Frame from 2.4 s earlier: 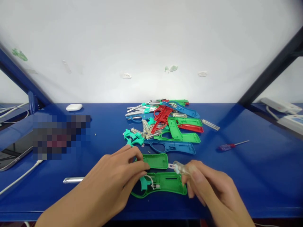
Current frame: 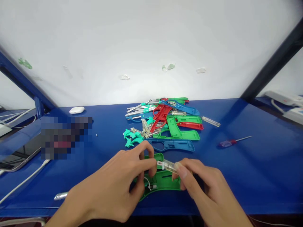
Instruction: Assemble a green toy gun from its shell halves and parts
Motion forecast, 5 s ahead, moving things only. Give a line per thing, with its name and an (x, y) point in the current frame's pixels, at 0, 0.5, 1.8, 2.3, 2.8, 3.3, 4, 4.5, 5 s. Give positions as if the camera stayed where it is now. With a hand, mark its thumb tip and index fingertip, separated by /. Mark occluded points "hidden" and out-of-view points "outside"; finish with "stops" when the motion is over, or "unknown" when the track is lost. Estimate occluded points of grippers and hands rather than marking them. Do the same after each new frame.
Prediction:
clear plastic fuel cartridge: (171, 167) (172, 167) (165, 174) (166, 174) (163, 175) stops
green shell half with metal barrel and trigger: (157, 182) (155, 181) (145, 182) (144, 182) stops
left hand: (139, 178)/(148, 183) (139, 162)/(142, 168) (138, 172)/(148, 173) (138, 173)/(146, 173) (137, 172)/(146, 172) (138, 173)/(147, 172) (139, 173)/(147, 173) stops
right hand: (175, 163)/(179, 189) (175, 162)/(181, 189) (163, 172)/(158, 172) (163, 173)/(160, 173) (168, 177)/(155, 168) (167, 178)/(155, 172) (169, 177)/(156, 172) (169, 177)/(155, 172) (170, 179)/(155, 175)

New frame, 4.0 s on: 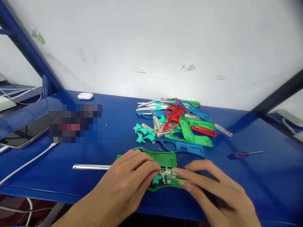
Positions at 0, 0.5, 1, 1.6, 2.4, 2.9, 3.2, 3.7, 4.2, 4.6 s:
left hand: (155, 171)/(163, 172) (155, 171)/(163, 173) (156, 172)/(163, 174) (154, 175)/(163, 176) (157, 176)/(162, 178) (156, 175)/(162, 177) (155, 174)/(163, 177) (150, 172)/(162, 178) (161, 179)/(163, 178) (160, 179)/(164, 177)
right hand: (185, 180)/(174, 172) (185, 180)/(174, 173) (187, 182)/(175, 176) (188, 182)/(173, 175) (187, 184)/(173, 177) (187, 184)/(175, 177) (188, 186)/(175, 180) (188, 193)/(174, 184) (189, 188)/(172, 182) (186, 183)/(172, 176)

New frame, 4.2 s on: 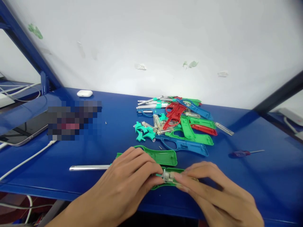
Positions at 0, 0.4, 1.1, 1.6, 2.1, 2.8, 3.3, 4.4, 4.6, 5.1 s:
clear plastic fuel cartridge: (178, 178) (178, 178) (177, 179) (177, 179) (178, 178) (177, 180) (178, 181) (183, 172) (182, 175) (182, 178)
left hand: (161, 178)/(164, 177) (161, 177)/(165, 176) (152, 171)/(161, 179) (152, 172)/(161, 181) (150, 170)/(160, 177) (148, 171)/(161, 180) (148, 171)/(162, 181) (138, 166)/(150, 170) (136, 168)/(149, 173) (132, 169)/(149, 172)
right hand: (190, 186)/(173, 180) (186, 182)/(172, 174) (187, 186)/(171, 179) (187, 192)/(172, 180) (190, 188)/(174, 178) (187, 195)/(173, 180) (187, 192)/(173, 180) (183, 174)/(174, 168) (185, 176)/(174, 172) (193, 178)/(176, 174)

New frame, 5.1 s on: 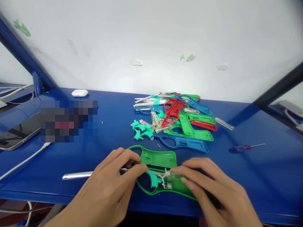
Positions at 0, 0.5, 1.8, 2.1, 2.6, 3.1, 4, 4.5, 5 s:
clear plastic fuel cartridge: (181, 176) (183, 180) (187, 185) (189, 185) (189, 185) (189, 186) (188, 187) (187, 184) (186, 182)
green shell half with metal barrel and trigger: (163, 183) (165, 186) (169, 189) (170, 188) (169, 188) (171, 190) (169, 189) (164, 187) (164, 186)
left hand: (130, 169)/(147, 171) (127, 172)/(151, 169) (130, 172)/(154, 174) (130, 172)/(154, 176) (127, 174)/(154, 177) (136, 185)/(173, 183) (123, 179)/(150, 170) (121, 175)/(130, 175) (108, 173)/(133, 177)
right hand: (193, 176)/(175, 173) (198, 184)/(174, 174) (212, 194)/(177, 182) (207, 196)/(179, 183) (199, 199)/(178, 180) (197, 199)/(177, 180) (193, 205)/(176, 179) unknown

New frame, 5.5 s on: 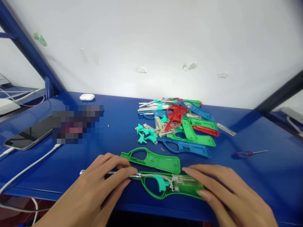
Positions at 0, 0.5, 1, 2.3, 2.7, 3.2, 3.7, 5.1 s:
green shell half with metal barrel and trigger: (168, 185) (163, 191) (163, 191) (165, 191) (165, 192) (166, 192) (168, 194) (171, 187)
green shell cover half: (155, 161) (150, 160) (166, 175) (167, 183) (166, 183) (167, 184) (169, 187) (171, 192)
left hand: (119, 180)/(137, 172) (111, 132)/(116, 127) (132, 184)/(146, 164) (133, 174)/(145, 170) (132, 174)/(145, 170) (126, 177)/(142, 183) (112, 184)/(148, 171) unknown
right hand: (203, 186)/(187, 173) (160, 164)/(151, 157) (213, 189)/(186, 164) (174, 190)/(168, 172) (176, 190)/(167, 171) (174, 189)/(169, 174) (176, 193)/(169, 175) (177, 193)/(172, 182)

